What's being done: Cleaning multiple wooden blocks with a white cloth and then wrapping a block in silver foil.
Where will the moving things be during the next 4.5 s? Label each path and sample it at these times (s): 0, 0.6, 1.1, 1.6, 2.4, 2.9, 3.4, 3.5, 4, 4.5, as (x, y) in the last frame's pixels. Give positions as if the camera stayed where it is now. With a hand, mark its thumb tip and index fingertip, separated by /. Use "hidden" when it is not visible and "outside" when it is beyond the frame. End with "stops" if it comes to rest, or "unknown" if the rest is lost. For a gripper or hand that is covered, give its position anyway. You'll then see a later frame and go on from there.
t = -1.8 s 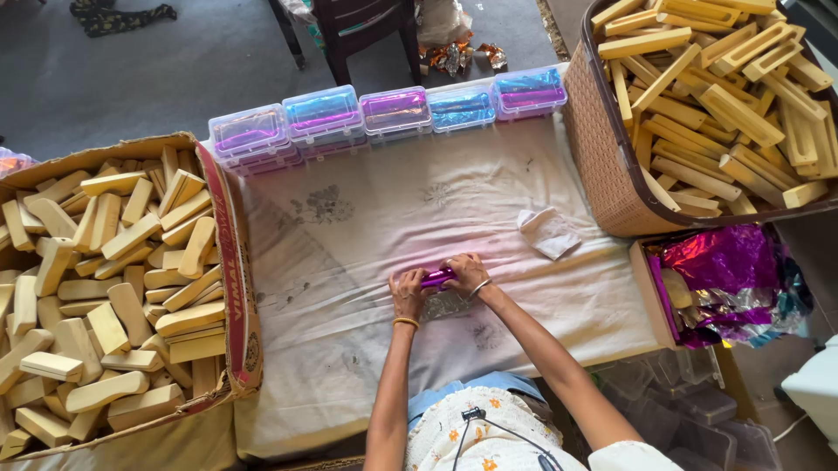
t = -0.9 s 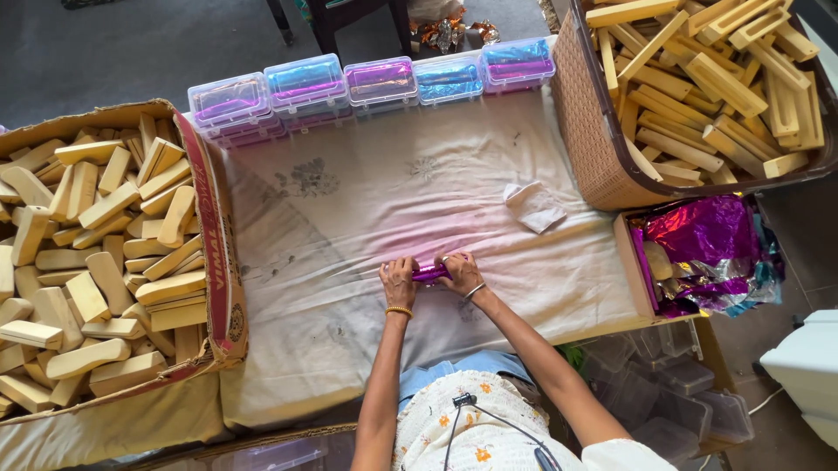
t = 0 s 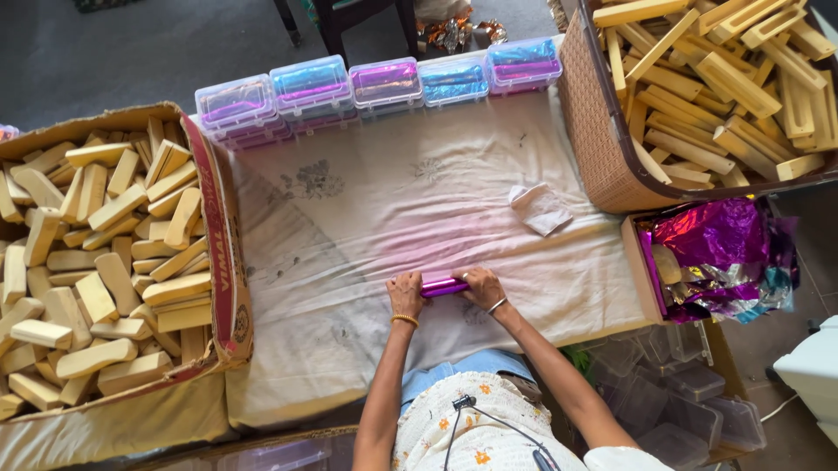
purple foil-wrapped block: (443, 287) (486, 193) (501, 170) (501, 181) stops
grooved wooden block: hidden hidden hidden hidden hidden hidden (718, 128) (721, 125) (704, 123) (665, 145)
left hand: (430, 301)/(420, 283) (436, 307)/(404, 259) (440, 309)/(408, 261) (431, 311)/(400, 263) (431, 315)/(401, 266) (433, 315)/(401, 267) stops
right hand: (457, 292)/(452, 274) (488, 212)/(501, 203) (500, 194)/(516, 188) (594, 125)/(588, 117) (688, 141)/(744, 136) (690, 148)/(730, 137) (698, 121)/(726, 105) (705, 118)/(751, 101) (699, 114)/(708, 106) (663, 150)/(669, 134)

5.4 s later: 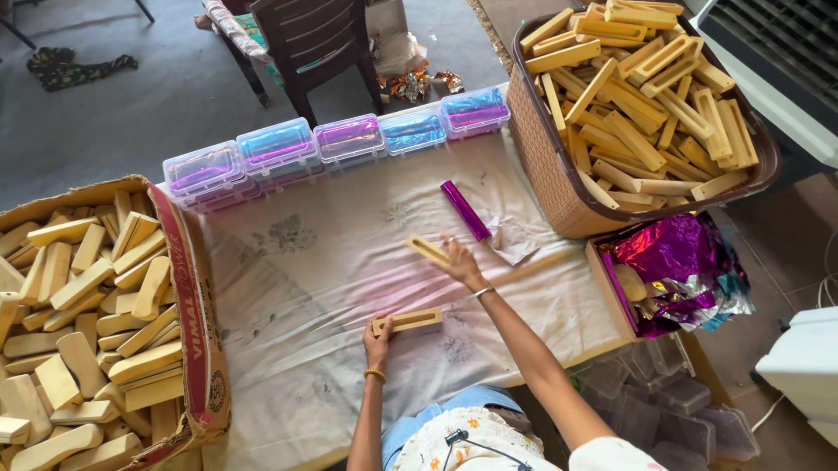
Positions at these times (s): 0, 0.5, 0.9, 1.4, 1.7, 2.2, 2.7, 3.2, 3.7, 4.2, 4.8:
grooved wooden block: (407, 321) (416, 337) (390, 303) (392, 301) (393, 300) (390, 300) (394, 306) (399, 302) (401, 301) (395, 304) (391, 305)
white cloth: (512, 242) (508, 243) (438, 279) (433, 292) (437, 304) (432, 301) (432, 289) (383, 316) (382, 311) (405, 295) (402, 293)
left hand: (387, 318)/(384, 312) (397, 327)/(395, 323) (372, 312)/(371, 309) (376, 313)/(375, 307) (377, 314)/(377, 307) (374, 313)/(375, 309) (389, 320)/(379, 306) (371, 308)/(381, 307) stops
right hand: (431, 265)/(439, 240) (497, 251)/(505, 249) (456, 281)/(460, 267) (425, 306)/(437, 294) (439, 296)/(444, 294) (429, 327)/(434, 316) (438, 293)/(445, 282) (382, 340)/(379, 321) (385, 316)/(386, 313) (395, 311)/(398, 292) (406, 301)/(398, 298)

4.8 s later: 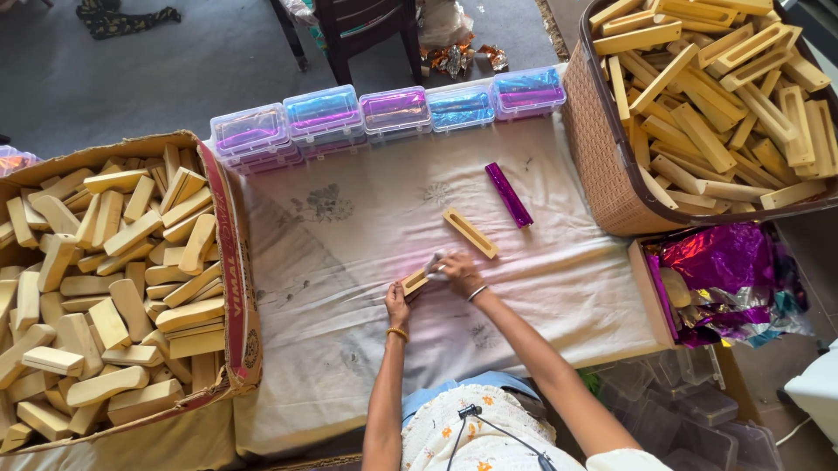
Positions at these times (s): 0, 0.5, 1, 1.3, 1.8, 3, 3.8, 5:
grooved wooden block: (422, 277) (429, 272) (432, 263) (388, 248) (405, 262) (416, 257) (419, 260) (395, 254)
white cloth: (436, 266) (422, 279) (410, 249) (403, 240) (408, 255) (416, 257) (425, 250) (420, 251)
left hand: (396, 279)/(407, 276) (400, 278)/(407, 277) (396, 258)/(400, 258) (361, 231)/(357, 230) (384, 250)/(383, 244) (398, 246)/(397, 238) (418, 253)/(414, 243) (365, 242)/(361, 234)
right hand: (438, 274)/(430, 271) (418, 293)/(413, 282) (408, 275)/(404, 259) (399, 247)/(401, 232) (403, 261)/(415, 254) (423, 259)/(428, 237) (422, 264)/(431, 247) (428, 257)/(421, 250)

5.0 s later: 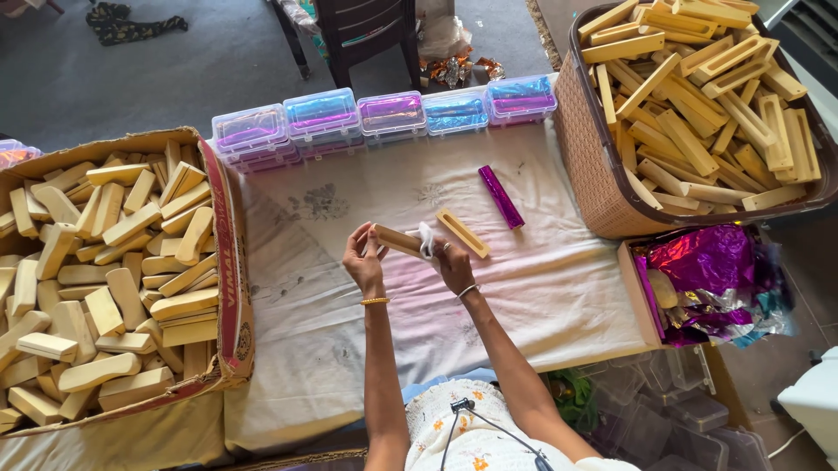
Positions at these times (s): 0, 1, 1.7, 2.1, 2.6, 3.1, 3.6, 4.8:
grooved wooden block: (402, 242) (425, 254) (399, 245) (411, 233) (424, 232) (417, 263) (412, 265) (426, 276)
white cloth: (427, 241) (443, 266) (437, 249) (445, 242) (421, 255) (427, 266) (416, 267) (453, 270)
left hand: (373, 229)/(369, 222) (420, 243)/(412, 226) (390, 233)/(380, 228) (423, 241)/(415, 235) (405, 233)/(419, 244) (417, 243)/(414, 262) (413, 245)/(412, 266) (424, 263)/(420, 269)
right hand: (434, 247)/(428, 239) (442, 247)/(426, 251) (436, 249)/(442, 242) (453, 243)/(451, 240) (423, 259)/(424, 241) (419, 265)/(417, 257) (416, 265)/(415, 261) (452, 248)/(440, 263)

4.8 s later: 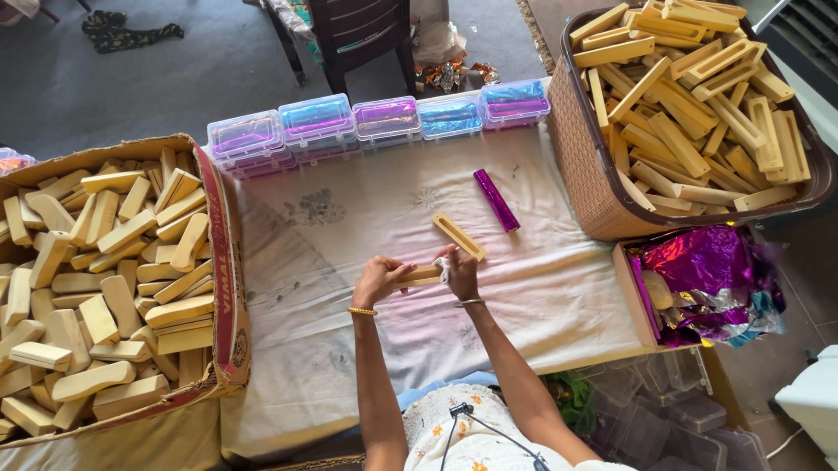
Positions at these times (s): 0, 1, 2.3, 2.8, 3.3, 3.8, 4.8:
grooved wooden block: (419, 276) (439, 233) (444, 276) (449, 260) (435, 254) (418, 255) (427, 258)
white cloth: (445, 270) (460, 259) (474, 261) (473, 266) (467, 242) (440, 243) (415, 267)
left hand: (416, 264)/(413, 270) (422, 251)/(429, 250) (434, 282)/(431, 297) (432, 262)/(416, 268) (420, 250)/(424, 256) (393, 240)/(403, 258) (403, 244)/(405, 267)
right hand: (444, 248)/(433, 263) (508, 244)/(459, 224) (480, 234)/(477, 249) (489, 239)/(467, 253) (468, 246)/(477, 234) (426, 259)/(430, 249) (414, 277)/(415, 266)

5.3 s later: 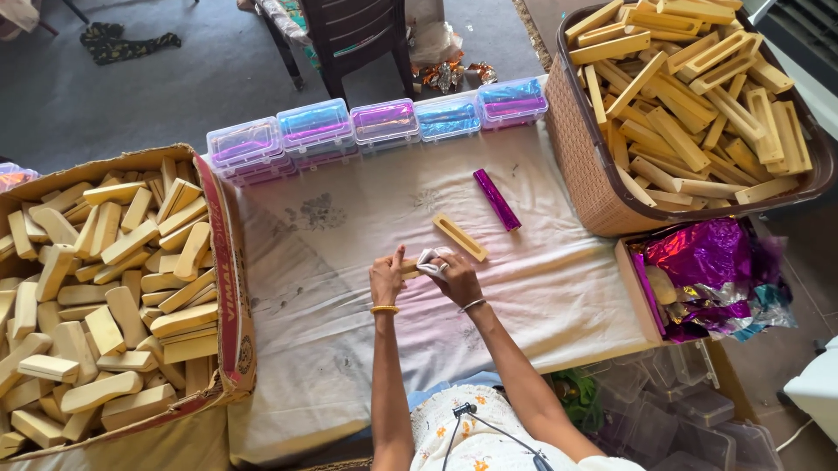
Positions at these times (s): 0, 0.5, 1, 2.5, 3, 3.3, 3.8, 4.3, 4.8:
grooved wooden block: (419, 267) (445, 240) (436, 257) (436, 279) (423, 251) (429, 266) (436, 283) (445, 274) (439, 244)
white cloth: (431, 264) (462, 255) (479, 242) (460, 269) (469, 274) (477, 259) (457, 275) (476, 261) (455, 264)
left hand: (403, 244)/(409, 264) (449, 264)/(434, 239) (430, 265)/(433, 262) (424, 261)/(424, 286) (400, 247)/(408, 274) (414, 257)/(416, 281) (436, 280)/(426, 293) (434, 274)/(435, 282) (444, 274)/(441, 261)
right hand: (429, 274)/(431, 262) (462, 243)/(455, 251) (484, 240)/(476, 255) (433, 275)/(433, 265) (493, 244)/(470, 246) (523, 250)/(486, 230) (459, 252)/(454, 268) (466, 251)/(464, 253) (483, 247)/(459, 234)

